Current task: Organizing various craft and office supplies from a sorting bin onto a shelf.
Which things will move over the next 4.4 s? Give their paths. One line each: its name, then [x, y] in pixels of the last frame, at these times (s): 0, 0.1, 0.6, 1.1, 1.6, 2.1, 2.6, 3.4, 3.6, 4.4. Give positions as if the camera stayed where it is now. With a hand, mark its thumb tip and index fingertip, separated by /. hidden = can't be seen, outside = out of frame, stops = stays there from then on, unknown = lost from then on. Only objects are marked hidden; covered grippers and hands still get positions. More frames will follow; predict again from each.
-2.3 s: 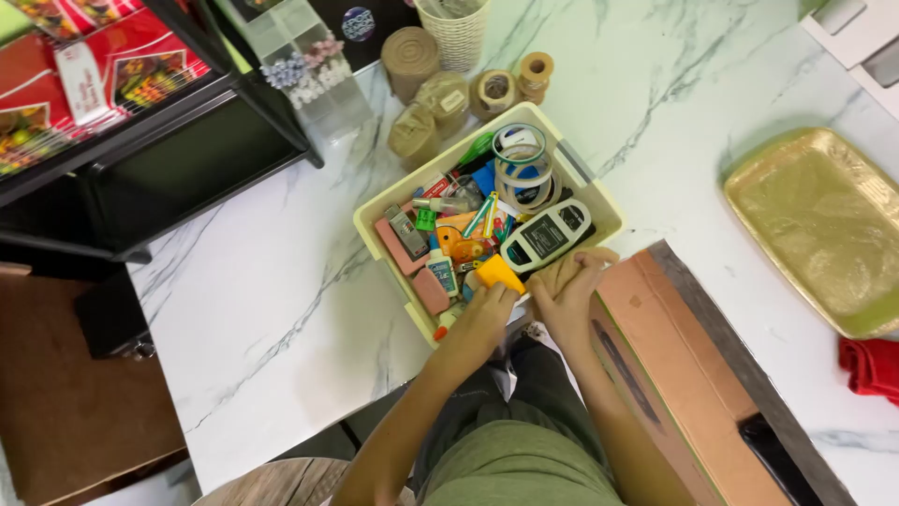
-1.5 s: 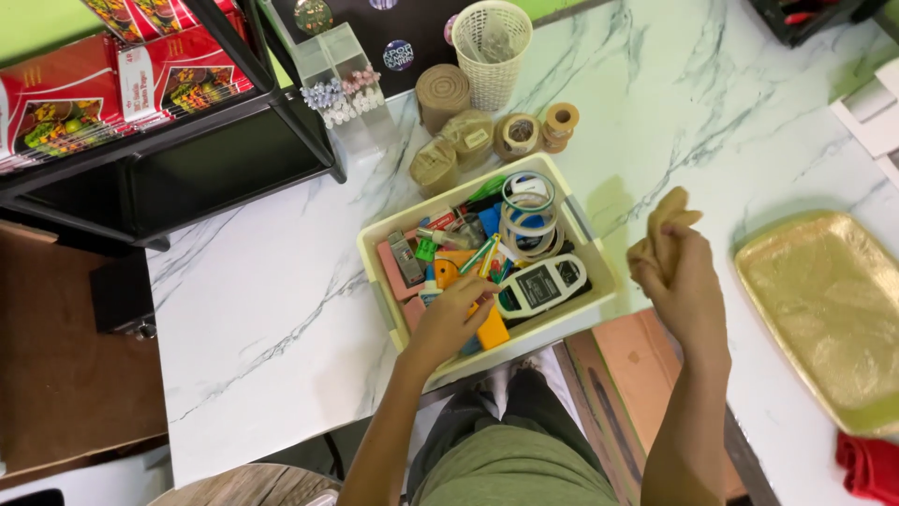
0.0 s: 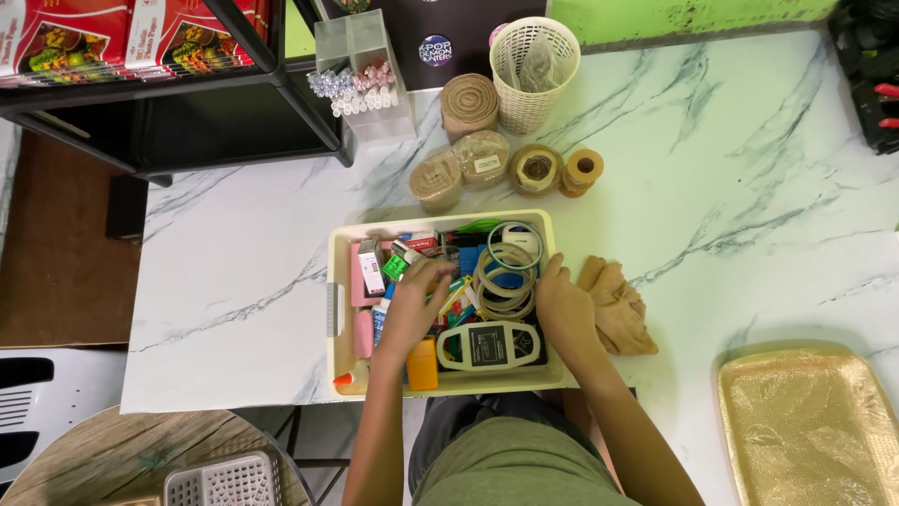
plastic-wrapped twine roll: [435, 180] [435, 180] [432, 168] [444, 166] [442, 166] [446, 169] [445, 161] [434, 168] stops
left hand: [448, 279]/[449, 267] [449, 270]/[451, 259] [444, 209]/[445, 184] [462, 187]/[473, 146] [467, 188]/[473, 152] [466, 199]/[471, 160] [465, 182]/[481, 137] [454, 190]/[461, 156] [434, 226]/[445, 195] [392, 275]/[408, 253]
right hand: [539, 282]/[561, 256] [551, 283]/[563, 256] [546, 258]/[556, 260] [521, 238]/[527, 213] [505, 260]/[500, 230] [502, 280]/[495, 248] [533, 283]/[528, 253] [481, 301]/[479, 268] [475, 298]/[475, 268] [451, 283]/[448, 259]

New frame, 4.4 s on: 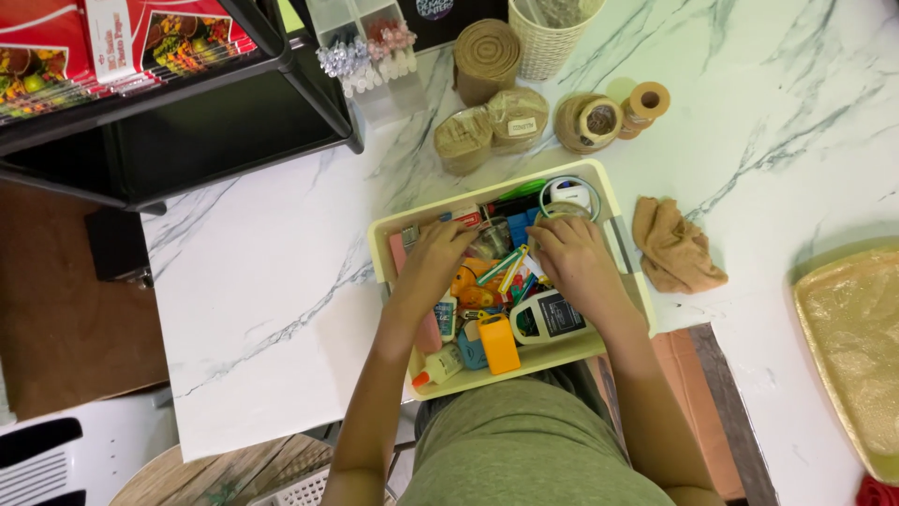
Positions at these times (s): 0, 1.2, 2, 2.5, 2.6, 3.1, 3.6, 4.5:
small clear bottle with silver cap: hidden [370, 231] [377, 223] [383, 175] [382, 174] [374, 171] stops
small grey and blue box: hidden [421, 264] [432, 250] [412, 162] [406, 160] [395, 166] stops
white glue bottle with blue cap: [445, 316] [445, 316] [445, 316] [445, 316] [445, 316] [445, 316] [445, 316] [350, 192]
left hand: [462, 259]/[475, 232] [356, 227]/[347, 211] [370, 225]/[358, 204] [377, 181]/[369, 163] [377, 181]/[370, 164] [370, 188]/[356, 157] [420, 273]/[412, 265] [352, 200]/[343, 179]
right hand: [539, 254]/[532, 229] [405, 268]/[396, 226] [438, 243]/[424, 206] [406, 166]/[398, 133] [401, 170]/[384, 130] [402, 190]/[381, 153] [447, 282]/[430, 275] [436, 235]/[418, 213]

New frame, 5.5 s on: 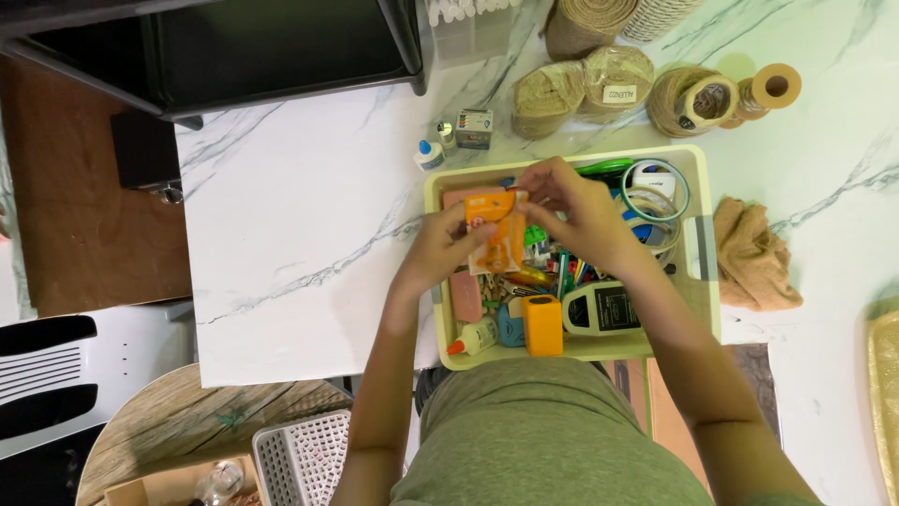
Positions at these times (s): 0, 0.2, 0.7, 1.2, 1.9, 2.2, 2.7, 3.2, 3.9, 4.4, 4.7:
orange blister packet: [494, 231] [466, 220] [459, 229] [456, 227] [441, 232] [361, 203] [395, 197] [392, 205] stops
orange correction tape dispenser: [530, 277] [527, 273] [514, 200] [463, 210] [463, 226] [385, 204] [406, 196] stops
pink rectangular tape dispenser: [461, 205] [461, 205] [461, 205] [461, 205] [461, 205] [461, 205] [455, 239] [459, 243] [337, 127] [357, 46] [357, 47]
left hand: [490, 231]/[493, 215] [461, 211]/[462, 193] [452, 210]/[459, 200] [453, 218]/[452, 204] [464, 237]/[440, 197] [381, 203]/[352, 175] [419, 206]/[398, 179] [420, 219]/[413, 196] [343, 142]/[351, 132] [389, 46]/[353, 42] [391, 90]/[378, 64]
right hand: [523, 210]/[528, 182] [513, 274]/[519, 242] [527, 214]/[538, 190] [482, 223]/[494, 204] [478, 239]/[490, 224] [485, 228]/[484, 206] [481, 275]/[469, 260] [506, 247]/[483, 223] [430, 133]/[413, 82] [423, 166]/[405, 124] [429, 164]/[413, 126]

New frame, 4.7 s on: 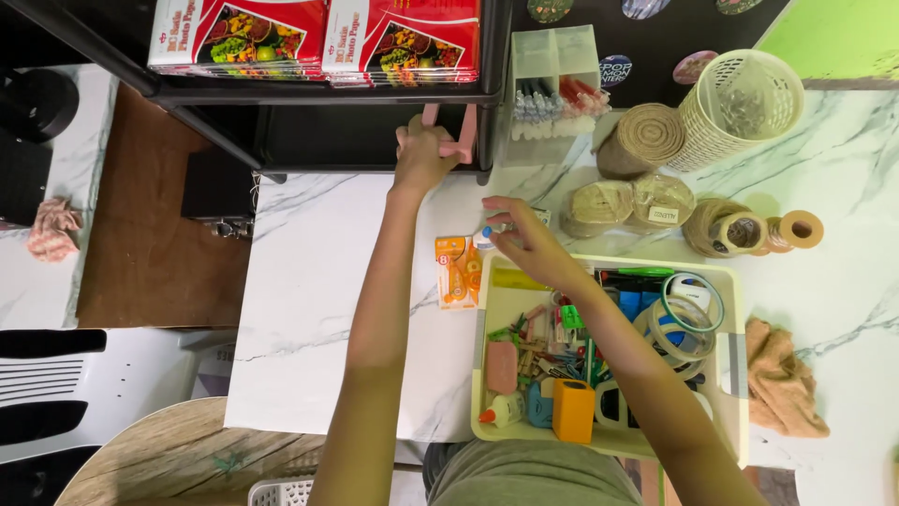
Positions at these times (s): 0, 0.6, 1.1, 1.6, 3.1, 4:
pink rectangular tape dispenser: [449, 132] [451, 119] [452, 115] [451, 124] [447, 114] [428, 116]
left hand: [462, 169]/[456, 146] [465, 135]/[457, 116] [460, 133]/[455, 117] [465, 155]/[459, 137] [436, 168]/[449, 136] [472, 97]/[469, 105]
right hand: [493, 239]/[486, 204] [502, 245]/[491, 214] [512, 253]/[500, 226] [514, 259]/[502, 233] [520, 313]/[508, 292] [510, 320]/[497, 302]

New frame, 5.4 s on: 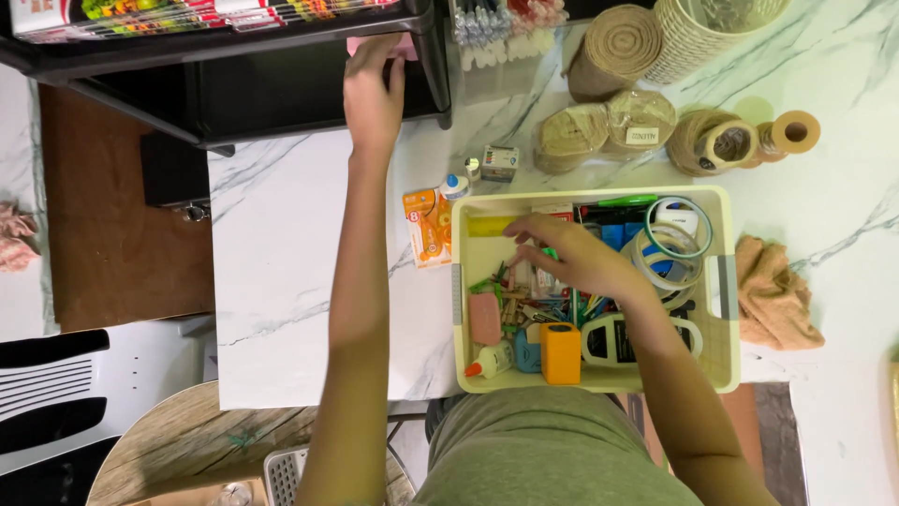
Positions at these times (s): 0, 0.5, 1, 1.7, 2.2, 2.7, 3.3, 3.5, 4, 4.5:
small pink and white hole punch: [485, 318] [474, 311] [521, 266] [530, 270] [523, 271] [515, 269] [519, 279] [514, 277] [504, 271] [504, 271]
black and white corner cutter: [641, 340] [641, 340] [641, 340] [641, 340] [632, 331] [626, 320] [601, 297] [605, 313] [562, 307] [542, 320]
left hand: [397, 60]/[397, 37] [456, 226]/[461, 215] [517, 300]/[510, 226] [537, 309]/[542, 235] [526, 308]/[531, 235] [518, 309]/[525, 236] [520, 293]/[527, 240] [568, 334]/[564, 237] [540, 257]/[582, 278] [507, 243]/[596, 269]
right hand: [522, 255]/[509, 232] [473, 298]/[486, 287] [537, 266]/[538, 267] [566, 274]/[557, 266] [591, 323]/[586, 313] [641, 310]/[618, 292] [638, 271]/[613, 256] [636, 262]/[617, 235] [599, 251]/[579, 254] [599, 253]/[574, 249]

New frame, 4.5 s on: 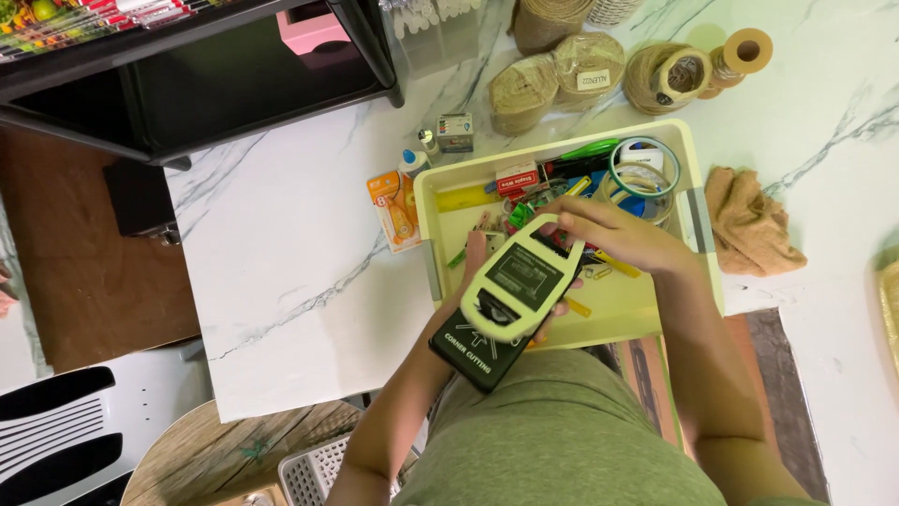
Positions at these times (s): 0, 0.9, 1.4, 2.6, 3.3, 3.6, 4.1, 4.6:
small pink and white hole punch: [479, 250] [479, 250] [479, 250] [479, 250] [479, 250] [479, 250] [479, 250] [459, 241]
black and white corner cutter: [513, 298] [447, 212] [318, 162] [279, 52] [274, 55] [268, 53] [244, 43] [244, 43]
left hand: [467, 225]/[561, 237] [438, 277]/[359, 215] [335, 199]/[278, 132] [301, 97]/[278, 13] [312, 88]/[289, 16] [311, 89]/[298, 19] [389, 180]/[385, 148] [440, 249]/[426, 197]
right hand: [561, 220]/[540, 218] [511, 183]/[498, 149] [334, 153]/[332, 109] [332, 108]/[327, 69] [344, 90]/[314, 63] [348, 95]/[324, 77] [455, 219]/[426, 203] [462, 232]/[448, 225]

